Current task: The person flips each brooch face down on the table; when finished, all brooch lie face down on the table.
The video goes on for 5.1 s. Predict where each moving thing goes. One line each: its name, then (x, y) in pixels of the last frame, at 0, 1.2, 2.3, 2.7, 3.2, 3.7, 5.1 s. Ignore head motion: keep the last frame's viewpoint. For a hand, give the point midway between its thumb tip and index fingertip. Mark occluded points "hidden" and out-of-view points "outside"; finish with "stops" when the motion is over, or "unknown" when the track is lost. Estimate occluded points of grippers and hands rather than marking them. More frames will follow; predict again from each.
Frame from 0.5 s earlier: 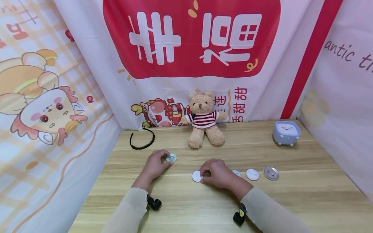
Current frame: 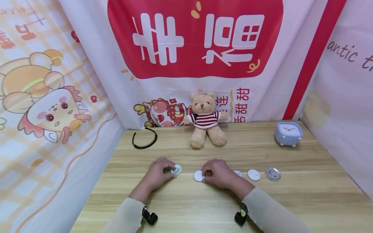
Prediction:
round green brooch with white back: (176, 170) (177, 175) (177, 175) (177, 172) (179, 172) (179, 173) (180, 178)
left hand: (174, 171) (174, 178) (174, 177) (174, 173) (173, 173) (175, 176) (176, 182)
right hand: (200, 178) (183, 177) (175, 178) (176, 172) (179, 169) (178, 175) (180, 180)

